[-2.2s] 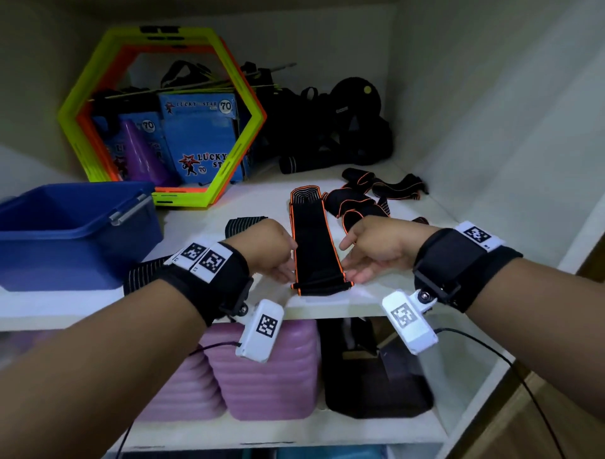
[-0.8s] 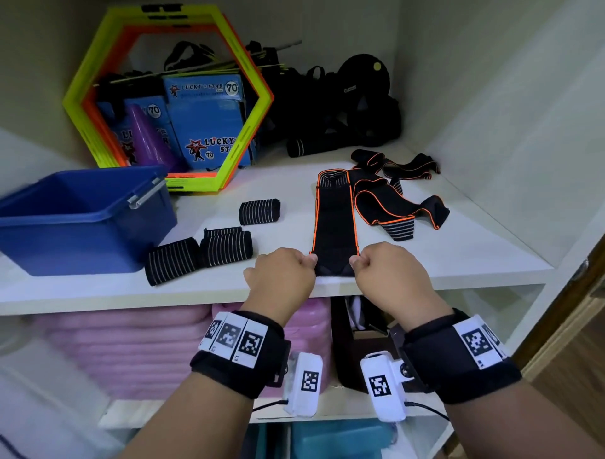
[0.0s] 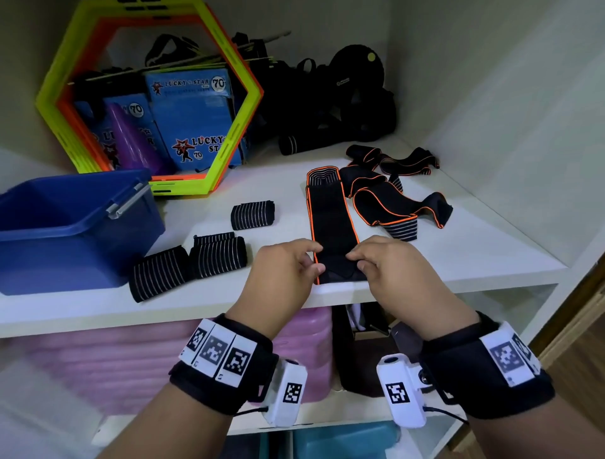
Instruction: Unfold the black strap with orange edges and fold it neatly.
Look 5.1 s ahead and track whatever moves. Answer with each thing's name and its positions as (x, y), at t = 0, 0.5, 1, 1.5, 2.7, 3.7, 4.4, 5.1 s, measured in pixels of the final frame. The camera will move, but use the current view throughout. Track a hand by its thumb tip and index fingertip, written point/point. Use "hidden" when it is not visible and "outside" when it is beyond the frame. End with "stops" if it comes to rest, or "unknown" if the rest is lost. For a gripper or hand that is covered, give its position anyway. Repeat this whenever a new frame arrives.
black strap with orange edges: (332, 227) (334, 220) (332, 226) (331, 225) (337, 233) (331, 239) (327, 248) (323, 238)
left hand: (320, 264)/(323, 250) (324, 268)/(322, 269) (319, 245)/(308, 279) (323, 254)/(322, 250) (320, 253)/(305, 264) (315, 264)/(306, 276) (309, 250)/(288, 278) (312, 254)/(304, 243)
right hand: (361, 261)/(346, 256) (355, 265)/(348, 250) (353, 249)/(383, 269) (352, 250)/(352, 242) (351, 244)/(382, 273) (347, 249)/(376, 271) (345, 227)/(365, 269) (356, 242)/(345, 234)

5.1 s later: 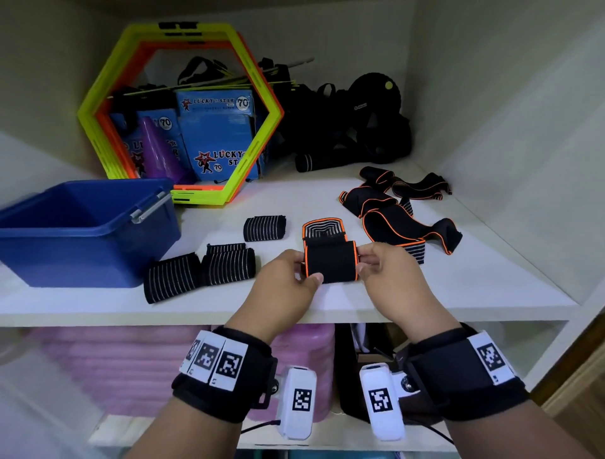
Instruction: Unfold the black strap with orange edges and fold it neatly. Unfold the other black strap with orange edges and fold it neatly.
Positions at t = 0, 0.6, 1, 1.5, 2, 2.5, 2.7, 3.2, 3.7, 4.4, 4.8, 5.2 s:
black strap with orange edges: (330, 256) (316, 264) (287, 265) (292, 266) (297, 267) stops
black strap with orange edges: (398, 224) (398, 224) (398, 224) (398, 224) (398, 202) (399, 214) (399, 201) (422, 198) (477, 217) (469, 253) (474, 254) (462, 235)
left hand: (317, 270)/(310, 259) (290, 263)/(290, 262) (254, 250)/(253, 252) (386, 205)/(377, 210) (404, 247)/(409, 248) (404, 183)/(401, 189) (409, 144)/(410, 150) (446, 119)/(451, 81) (470, 62)/(476, 53) (490, 85)/(506, 66) (522, 138)/(496, 89) (443, 108)/(434, 95)
right hand: (361, 262)/(352, 253) (339, 261)/(342, 251) (317, 258)/(319, 250) (457, 208)/(456, 217) (427, 200)/(406, 195) (427, 206)/(432, 198) (420, 163)/(434, 167) (488, 58)/(504, 87) (561, 63)/(554, 70) (511, 78)/(554, 63) (519, 79)/(551, 81) (485, 129)/(523, 90)

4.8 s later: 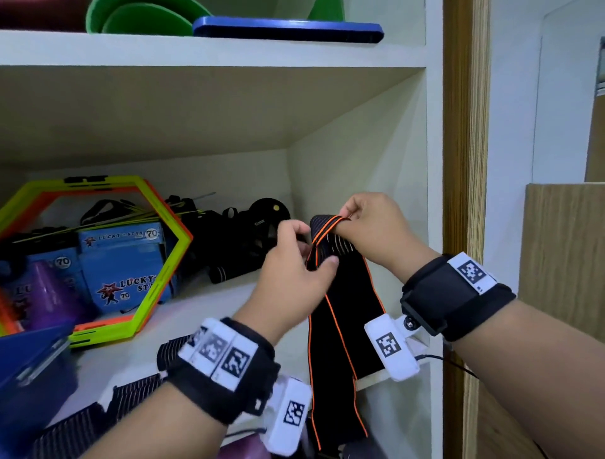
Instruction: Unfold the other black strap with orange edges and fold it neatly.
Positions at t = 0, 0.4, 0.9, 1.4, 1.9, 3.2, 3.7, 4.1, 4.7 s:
black strap with orange edges: (340, 331) (331, 319) (321, 320) (285, 287) (303, 327) (322, 336) stops
left hand: (334, 256)/(312, 233) (292, 242)/(284, 237) (310, 257)/(308, 232) (258, 235)/(261, 207) (265, 274)/(278, 264) (293, 362)/(309, 353) (309, 386)/(318, 375) (319, 362)/(320, 381) (319, 364)/(317, 343)
right hand: (327, 223)/(341, 224) (315, 254)/(331, 228) (309, 257)/(318, 242) (294, 333)/(290, 306) (328, 362)/(316, 347) (368, 341)/(352, 337) (372, 379)/(342, 359) (354, 355)/(371, 375) (344, 348)/(337, 340)

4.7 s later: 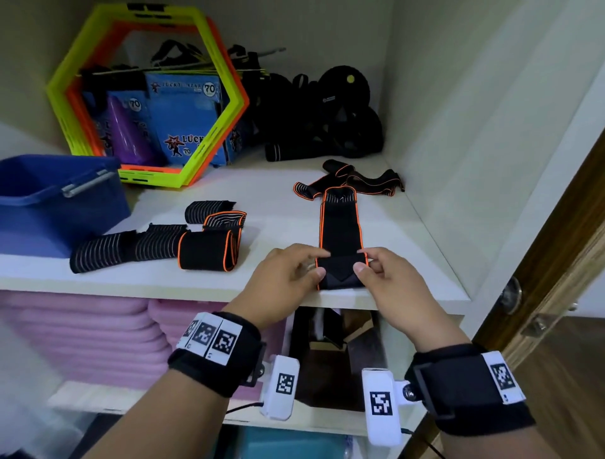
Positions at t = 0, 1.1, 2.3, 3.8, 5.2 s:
black strap with orange edges: (340, 238) (349, 241) (350, 241) (345, 245) (355, 244)
left hand: (322, 269)/(328, 247) (326, 285)/(334, 260) (327, 256)/(326, 238) (327, 276)/(314, 285) (329, 254)/(333, 255)
right hand: (357, 263)/(355, 251) (360, 293)/(356, 262) (362, 259)/(371, 250) (367, 278)/(369, 291) (370, 267)/(383, 281)

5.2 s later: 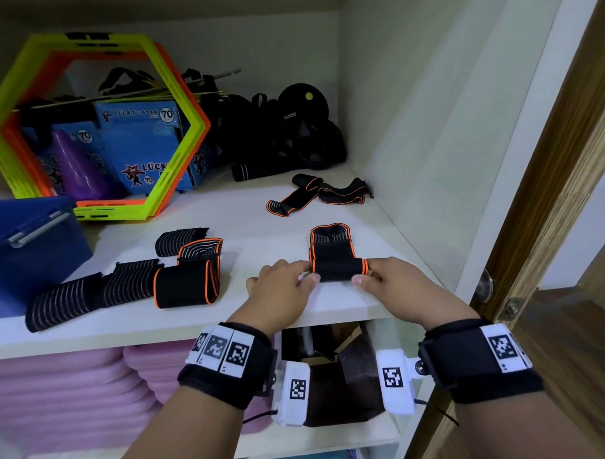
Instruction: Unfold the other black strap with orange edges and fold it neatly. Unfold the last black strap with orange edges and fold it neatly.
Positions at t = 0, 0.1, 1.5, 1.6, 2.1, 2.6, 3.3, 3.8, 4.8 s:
black strap with orange edges: (187, 279) (187, 279) (187, 279) (187, 279) (197, 275) (206, 279) (206, 266) stops
black strap with orange edges: (336, 256) (335, 256) (325, 269) (313, 274) (255, 280) (250, 274) (253, 261) stops
left hand: (313, 270)/(316, 270) (311, 263)/(314, 272) (325, 259)/(333, 255) (313, 272)/(311, 259) (192, 304)/(201, 266) (191, 299)/(201, 268) (201, 215)/(201, 210) (269, 194)/(269, 192) (286, 182)/(289, 185)
right hand: (355, 278)/(369, 290) (356, 266)/(372, 287) (331, 272)/(324, 256) (322, 284)/(318, 259) (266, 289)/(263, 263) (250, 288)/(251, 258) (263, 231)/(278, 225) (337, 204)/(350, 197) (338, 197)/(340, 190)

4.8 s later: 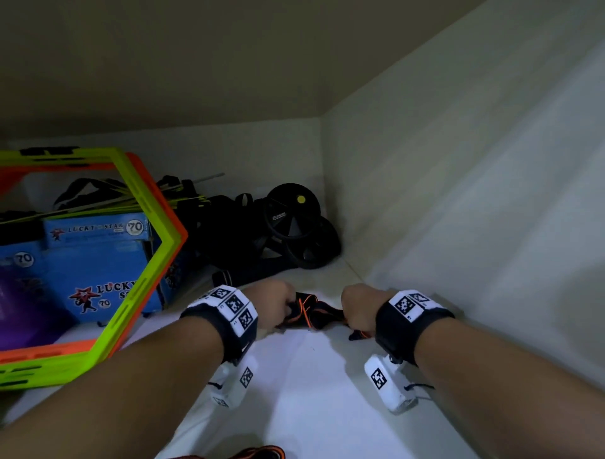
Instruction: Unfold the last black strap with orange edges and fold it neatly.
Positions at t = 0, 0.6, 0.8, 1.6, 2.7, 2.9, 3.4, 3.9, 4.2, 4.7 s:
black strap with orange edges: (320, 313) (300, 301) (300, 306) (311, 308) (338, 333) (333, 327) (323, 333) (344, 308) (351, 315) (357, 312)
left hand: (284, 309)/(287, 311) (281, 261)/(274, 266) (271, 261)/(271, 269) (293, 270)/(302, 270) (346, 232)/(358, 219) (357, 259)/(367, 215) (328, 250)/(353, 209) (340, 265)/(327, 251) (376, 293)/(392, 256) (363, 278)/(383, 219)
right hand: (353, 324)/(356, 317) (308, 266)/(308, 245) (315, 256)/(320, 238) (331, 260)/(328, 243) (351, 241)/(363, 226) (357, 238)/(355, 217) (344, 251)/(346, 251) (385, 210)/(403, 249) (394, 203)/(400, 238) (404, 253)/(417, 237)

